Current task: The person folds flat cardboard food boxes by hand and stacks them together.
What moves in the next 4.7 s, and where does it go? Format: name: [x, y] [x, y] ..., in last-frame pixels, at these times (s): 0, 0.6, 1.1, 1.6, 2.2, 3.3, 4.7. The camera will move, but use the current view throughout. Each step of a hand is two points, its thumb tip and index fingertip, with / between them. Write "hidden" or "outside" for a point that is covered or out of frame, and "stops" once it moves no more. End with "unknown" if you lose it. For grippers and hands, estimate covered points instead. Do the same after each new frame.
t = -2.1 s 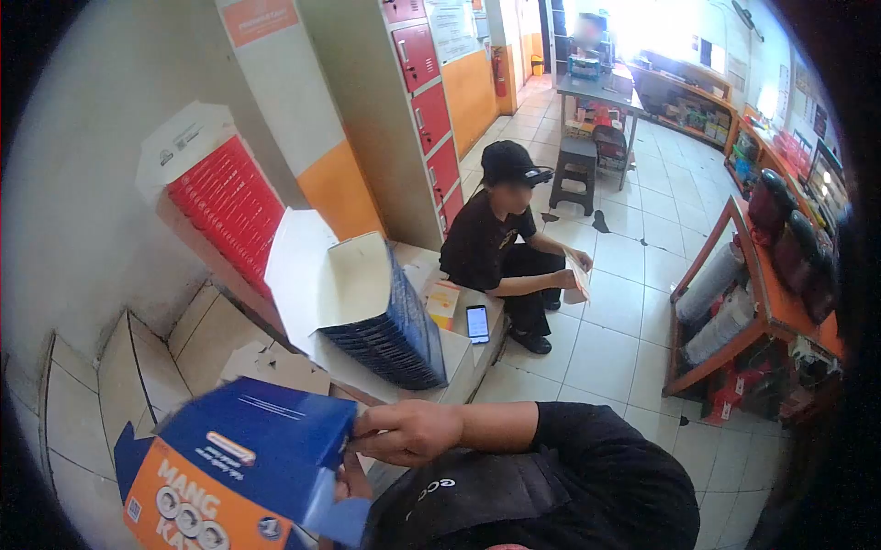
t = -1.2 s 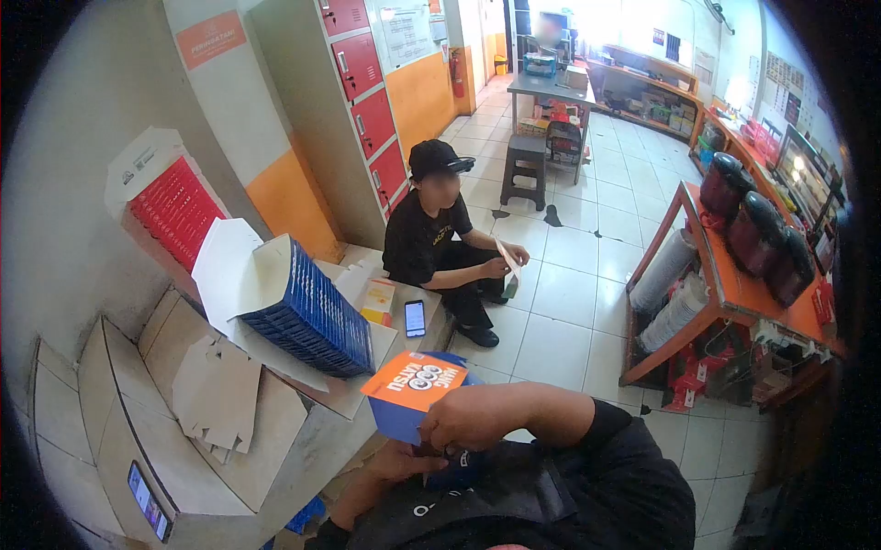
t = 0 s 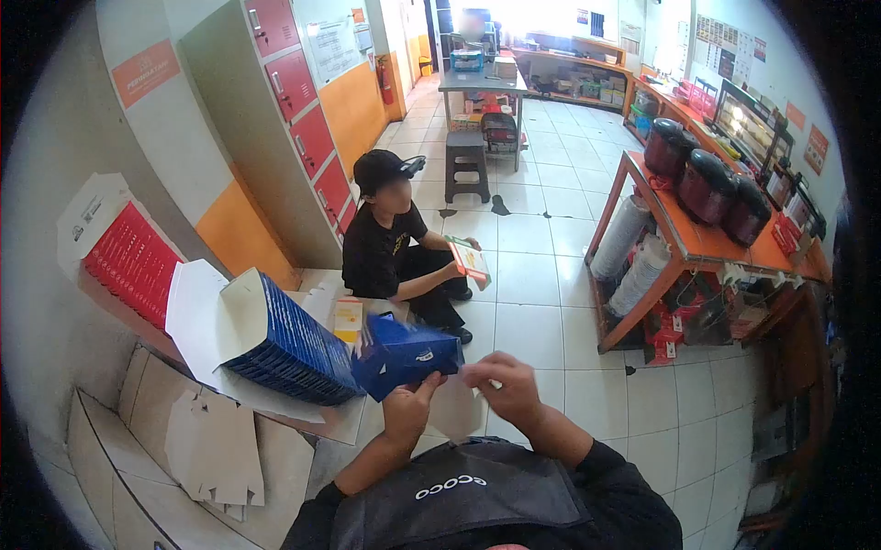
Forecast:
blue and orange cardboard food box: [406, 355] [399, 348] [411, 441] [365, 383] [201, 325] [238, 302] [254, 309]
left hand: [436, 374]/[439, 376] [431, 391]/[435, 382] [435, 455]/[445, 447] [365, 439]/[363, 419] [257, 362]/[260, 343] [266, 356]/[263, 341] [280, 351]/[268, 337]
right hand: [473, 377]/[470, 370] [432, 395]/[428, 371] [427, 428]/[423, 421] [423, 422]/[423, 405] [222, 332]/[226, 312] [272, 325]/[268, 325] [266, 273]/[272, 263]

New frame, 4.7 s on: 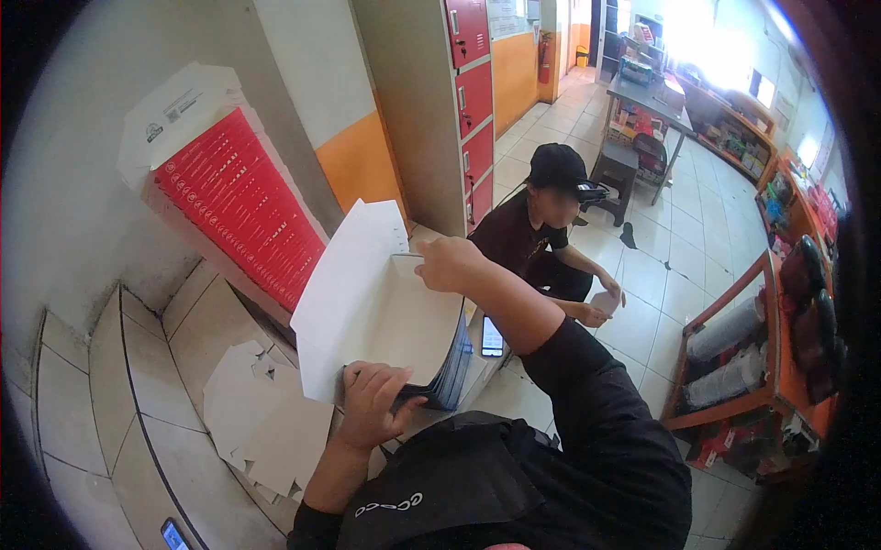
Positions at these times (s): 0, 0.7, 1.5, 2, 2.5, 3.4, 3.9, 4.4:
blue and orange cardboard food box: [264, 417] [264, 417] [257, 409] [234, 398] [233, 456] [260, 423] [295, 465] [227, 466]
left hand: [420, 397]/[412, 380] [415, 419]/[410, 408] [305, 443]/[298, 428] [297, 473]/[276, 450] [249, 469]/[235, 450] [312, 491]/[303, 477] [334, 504]/[335, 491] [266, 474]/[259, 464]
right hand: [420, 271]/[428, 256] [414, 252]/[423, 241] [363, 501]/[371, 495] [284, 452]/[278, 404] [313, 467]/[285, 449] [259, 450]/[243, 430] [319, 493]/[313, 492] [237, 419]/[238, 423]

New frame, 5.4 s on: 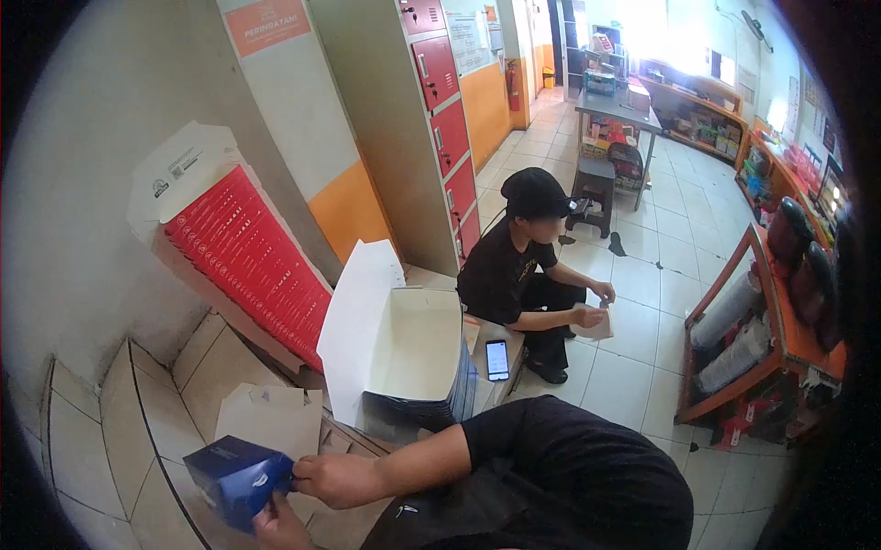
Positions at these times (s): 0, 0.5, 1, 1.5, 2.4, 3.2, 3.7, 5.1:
blue and orange cardboard food box: [241, 478] [261, 459] [296, 451] [288, 455] [434, 290] [400, 336] [402, 331] [412, 346]
left hand: [272, 487]/[263, 482] [327, 491]/[315, 480] [328, 507]/[321, 498] [312, 508]/[309, 503] [408, 407]/[407, 387] [420, 419]/[429, 402] [429, 413]/[433, 402] [426, 418]/[428, 411]
right hand: [314, 493]/[299, 485] [303, 501]/[293, 488] [329, 515]/[314, 513] [319, 518]/[301, 517] [464, 326]/[462, 306] [434, 393]/[431, 385] [432, 403]/[428, 392] [415, 303]/[398, 274]

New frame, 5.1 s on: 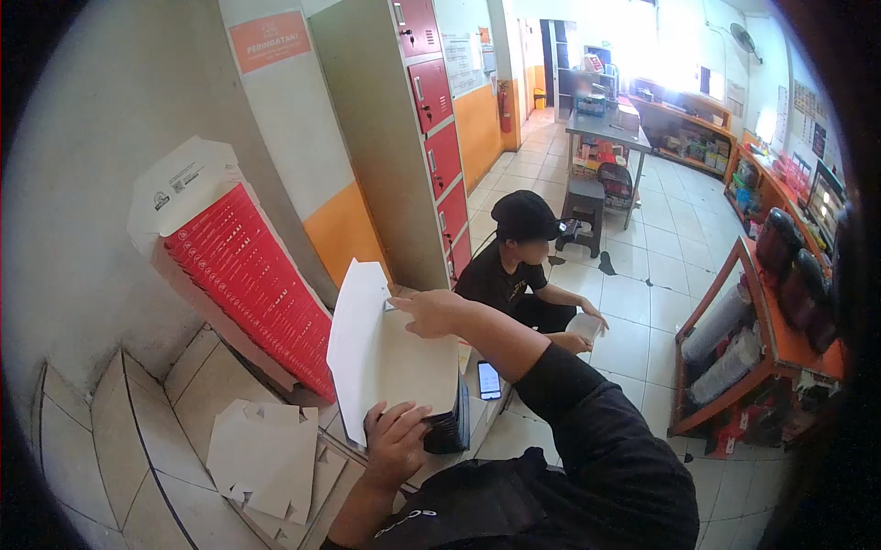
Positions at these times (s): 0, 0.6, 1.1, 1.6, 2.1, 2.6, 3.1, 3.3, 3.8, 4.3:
blue and orange cardboard food box: [262, 455] [263, 451] [217, 434] [250, 454] [256, 499] [276, 509] [258, 509] [263, 503] [256, 505] [240, 483]
left hand: [424, 433]/[426, 427] [307, 495]/[299, 490] [261, 493]/[260, 484] [295, 507]/[268, 463] [255, 516]/[244, 499] [276, 503]/[264, 487] [282, 500]/[275, 488] [283, 496]/[277, 485] [280, 495]/[280, 488] [274, 495]/[279, 491]
right hand: [411, 323]/[395, 295] [407, 399]/[396, 392] [319, 510]/[304, 478] [312, 479]/[301, 463] [334, 508]/[298, 499] [347, 510]/[321, 502] [339, 518]/[314, 505] [331, 514]/[302, 495] [310, 513]/[292, 498] [295, 506]/[279, 497]

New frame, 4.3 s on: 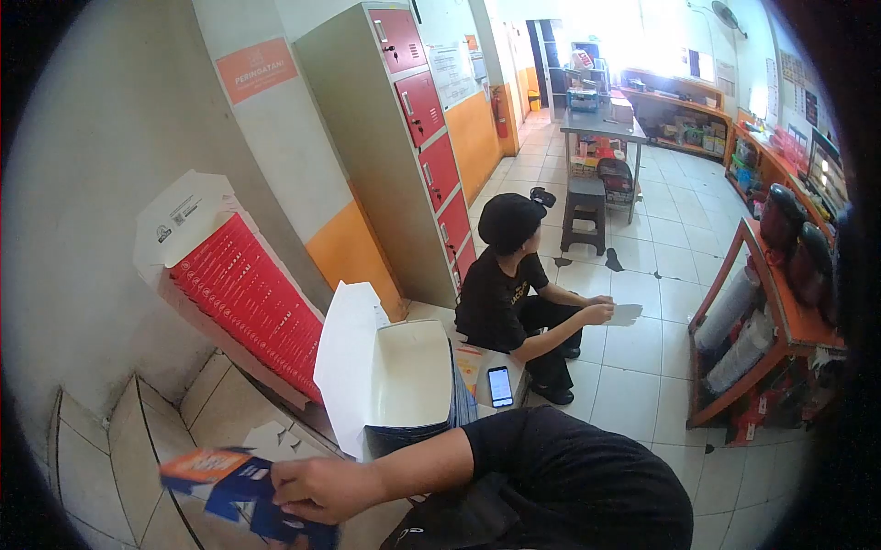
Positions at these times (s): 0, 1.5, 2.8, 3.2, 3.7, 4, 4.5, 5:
blue and orange cardboard food box: [248, 495] [206, 507] [315, 474] [307, 488] [186, 391] [344, 334] [385, 371] [379, 372]
left hand: [281, 506]/[287, 503] [271, 516]/[294, 522] [292, 503]/[288, 498] [294, 502]/[284, 494] [334, 539]/[328, 539] [402, 445]/[394, 419] [422, 443]/[424, 424] [434, 439]/[431, 422]
right hand: [297, 514]/[282, 507] outside/[243, 503] [318, 540]/[304, 535] outside/[325, 546] [274, 483]/[277, 476] [389, 386]/[398, 360] [422, 413]/[421, 390] [425, 417]/[421, 407]

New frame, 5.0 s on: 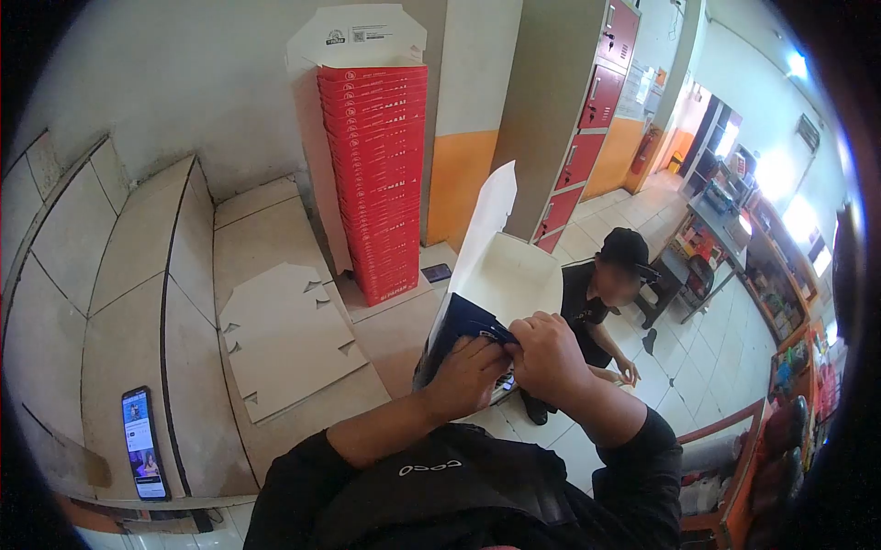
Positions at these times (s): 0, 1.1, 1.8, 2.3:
blue and orange cardboard food box: [498, 286] [498, 298] [482, 294] [401, 215]
stack of nested blue food boxes: [447, 364] [447, 364] [480, 358] [427, 280]
left hand: [496, 376]/[510, 359] [486, 366]/[492, 359] [498, 355]/[494, 336] [409, 262]/[405, 257]
right hand: [515, 352]/[518, 341] [515, 261]/[510, 238] [507, 345]/[483, 362] [450, 314]/[426, 319]

